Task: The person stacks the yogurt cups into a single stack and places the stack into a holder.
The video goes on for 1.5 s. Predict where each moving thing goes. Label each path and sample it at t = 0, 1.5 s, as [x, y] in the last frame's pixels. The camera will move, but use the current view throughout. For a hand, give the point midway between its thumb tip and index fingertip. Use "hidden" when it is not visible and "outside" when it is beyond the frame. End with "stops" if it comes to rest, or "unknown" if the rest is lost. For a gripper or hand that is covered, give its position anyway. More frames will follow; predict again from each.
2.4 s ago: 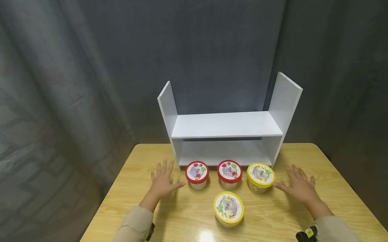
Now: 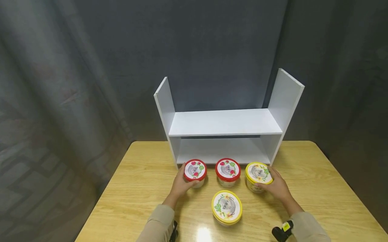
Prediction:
yellow-lidded yogurt cup: [258, 177] [238, 158]
right hand: [266, 177] [246, 158]

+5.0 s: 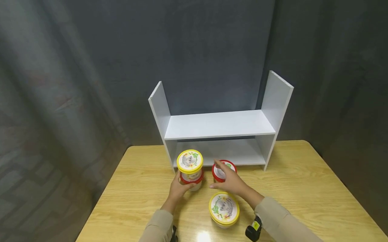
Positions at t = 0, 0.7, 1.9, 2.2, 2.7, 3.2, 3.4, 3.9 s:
yellow-lidded yogurt cup: [224, 210] [224, 210] [224, 209] [224, 209] [224, 202] [224, 187] [224, 180] [219, 167]
right hand: [214, 174] [224, 202] [231, 211] [231, 210] [232, 202] [232, 187] [232, 181] [227, 165]

